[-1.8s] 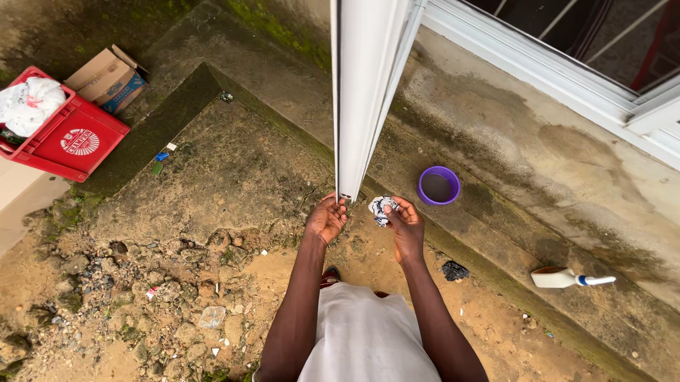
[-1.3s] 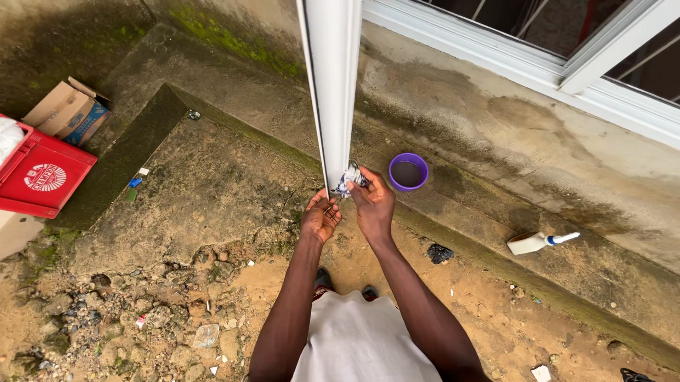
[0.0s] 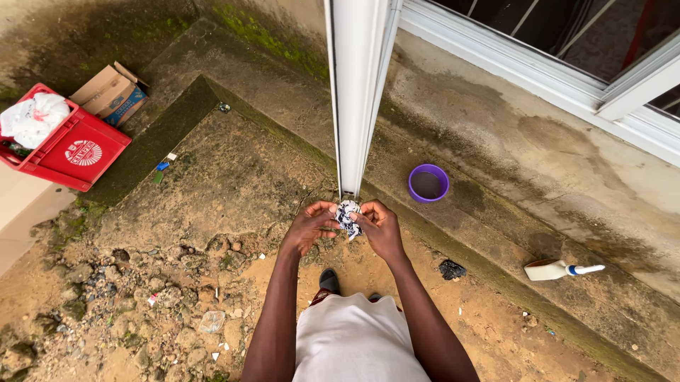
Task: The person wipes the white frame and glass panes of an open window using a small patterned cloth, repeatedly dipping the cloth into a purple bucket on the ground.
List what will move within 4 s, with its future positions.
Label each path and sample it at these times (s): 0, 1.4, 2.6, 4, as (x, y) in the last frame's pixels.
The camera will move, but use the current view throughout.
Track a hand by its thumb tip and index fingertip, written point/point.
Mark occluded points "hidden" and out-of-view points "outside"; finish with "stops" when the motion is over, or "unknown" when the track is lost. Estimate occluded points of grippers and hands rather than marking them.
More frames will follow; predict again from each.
black and white patterned cloth: (347, 218) (355, 223) (430, 112) (483, 35)
white-framed glass window sash: (359, 69) (359, 69) outside outside
left hand: (334, 210)/(334, 209) (343, 221)/(356, 214) (388, 154)/(434, 110) (441, 99)/(484, 36)
right hand: (352, 216)/(358, 213) (359, 226)/(366, 228) (389, 207)/(410, 190) (439, 157)/(437, 155)

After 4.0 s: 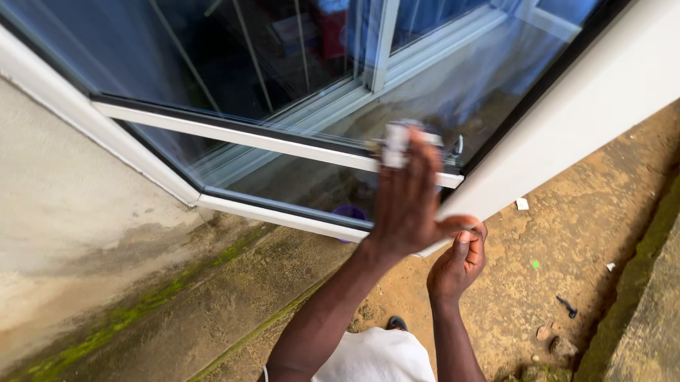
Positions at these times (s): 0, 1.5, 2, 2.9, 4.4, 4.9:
black and white patterned cloth: (406, 145) outside outside outside (270, 101) outside
white-framed glass window sash: (329, 90) (313, 37) (271, 90) (47, 14) (138, 28) (172, 48)
left hand: (468, 230)/(428, 152) outside outside (107, 19)/outside (291, 171)/(266, 101) (248, 105)/(201, 10)
right hand: (467, 234)/(453, 230) (470, 225)/(465, 228) (487, 220)/(483, 224) (227, 171)/(265, 151) outside outside

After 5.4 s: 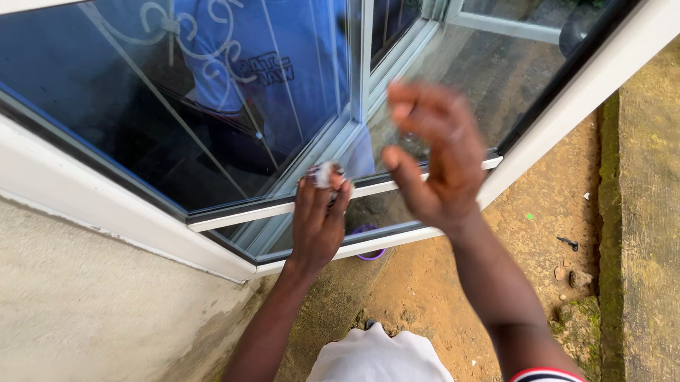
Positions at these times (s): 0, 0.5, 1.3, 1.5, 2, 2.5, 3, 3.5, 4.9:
black and white patterned cloth: (325, 176) (458, 187) (303, 199) (248, 210) (214, 221) (369, 192) (266, 224) (416, 202) (406, 239)
left hand: (352, 205)/(344, 179) (359, 239)/(355, 216) (252, 250)/(248, 239) (225, 264)/(220, 253) (222, 274)/(219, 263) (248, 250)/(244, 241) (245, 254)/(236, 248) (328, 241)/(328, 234) (381, 245)/(385, 240)
right hand: (380, 149)/(389, 117) (451, 188)/(458, 184) (276, 232)/(289, 199) (236, 243)/(238, 209) (225, 250)/(215, 229) (343, 217)/(354, 193) (267, 253)/(262, 228) (388, 216)/(404, 195) (404, 237)/(412, 228)

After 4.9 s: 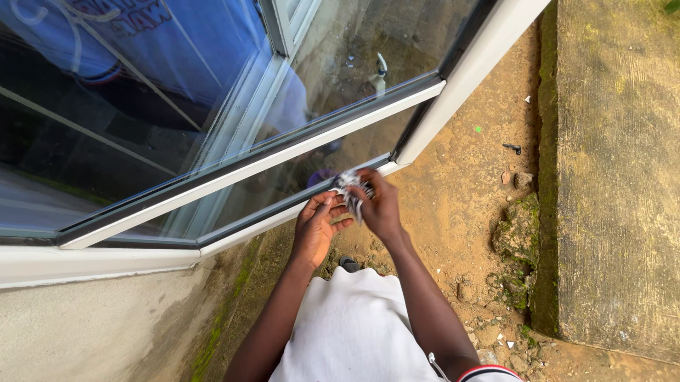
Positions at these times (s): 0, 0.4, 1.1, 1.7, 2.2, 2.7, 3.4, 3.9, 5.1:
black and white patterned cloth: (352, 191) (387, 131) (327, 168) (335, 176) (293, 188) (283, 182) (277, 199) (243, 209) (197, 211)
white-framed glass window sash: (244, 95) (247, 91) (250, 88) (254, 93) (261, 92) (277, 88) (296, 78) (299, 69) (304, 61)
left hand: (329, 203)/(333, 197) (308, 200)/(312, 201) (302, 203)/(304, 202) (302, 206)/(304, 205) (286, 210)/(290, 210) (280, 215)/(286, 213) (268, 222)/(276, 219) (257, 227)/(263, 224) (259, 226)/(261, 227)
right hand: (349, 189)/(356, 178) (376, 148)/(379, 134) (339, 172)/(337, 169) (341, 176)/(340, 173) (301, 193)/(298, 190) (295, 182)/(289, 180) (285, 194)/(279, 190) (256, 202)/(244, 197) (213, 200)/(195, 196)

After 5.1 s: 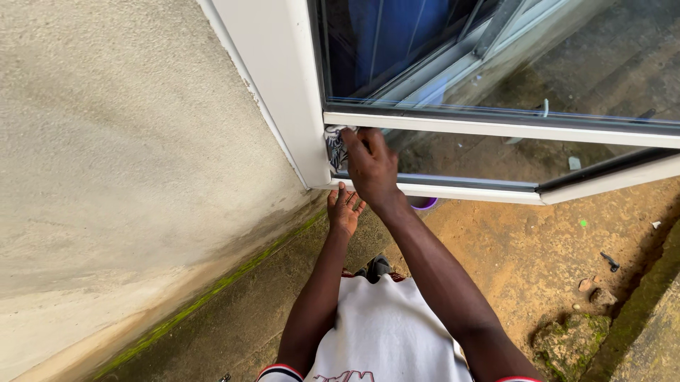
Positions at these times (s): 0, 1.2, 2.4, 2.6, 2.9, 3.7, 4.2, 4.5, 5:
black and white patterned cloth: (338, 146) (438, 190) (415, 185) (466, 183) (482, 159) (439, 194) (372, 189) (344, 184) (414, 199)
white-framed glass window sash: (489, 64) (459, 90) (462, 82) (461, 83) (468, 84) (470, 85) (478, 84) (478, 84) (446, 85)
left hand: (343, 185)/(337, 187) (340, 190)/(341, 193) (364, 191)/(364, 190) (362, 191)/(363, 190) (364, 193)/(365, 190) (365, 194)/(368, 193) (346, 200)/(369, 192) (345, 201)/(366, 192) (386, 201)/(396, 203)
right hand: (353, 145)/(346, 133) (446, 196)/(449, 190) (425, 189)/(421, 182) (473, 188)/(476, 183) (479, 168)/(486, 157) (427, 202)/(430, 196) (365, 199)/(365, 182) (336, 207)/(333, 189) (415, 211)/(418, 197)

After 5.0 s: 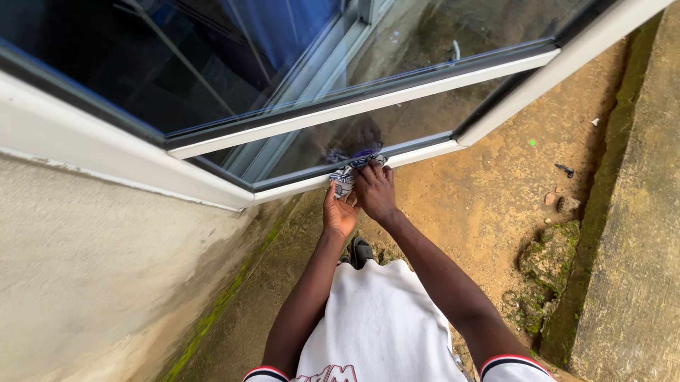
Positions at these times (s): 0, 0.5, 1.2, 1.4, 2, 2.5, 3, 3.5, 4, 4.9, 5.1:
black and white patterned cloth: (351, 173) (430, 145) (482, 107) (496, 63) (483, 83) (475, 50) outside (458, 35) (262, 121) (181, 131) (191, 155)
white-framed glass window sash: (340, 53) (330, 43) (322, 37) (318, 39) (319, 32) (315, 23) (306, 8) (307, 9) outside outside outside
left hand: (331, 184)/(344, 182) (344, 175)/(348, 174) (363, 162)/(365, 162) (360, 158)/(365, 160) (340, 158)/(347, 159) (332, 157)/(337, 159) (331, 154)/(335, 156) (335, 160)/(338, 161) (332, 178)/(341, 175) (296, 190)/(305, 188) (297, 190)/(305, 191)
right hand: (356, 185)/(354, 170) (432, 151)/(434, 139) (493, 109)/(498, 108) (493, 72)/(511, 55) (488, 82)/(498, 76) (481, 55)/(487, 44) outside (468, 28)/(469, 15) (264, 117)/(258, 101) (184, 140)/(174, 120) (191, 145)/(172, 138)

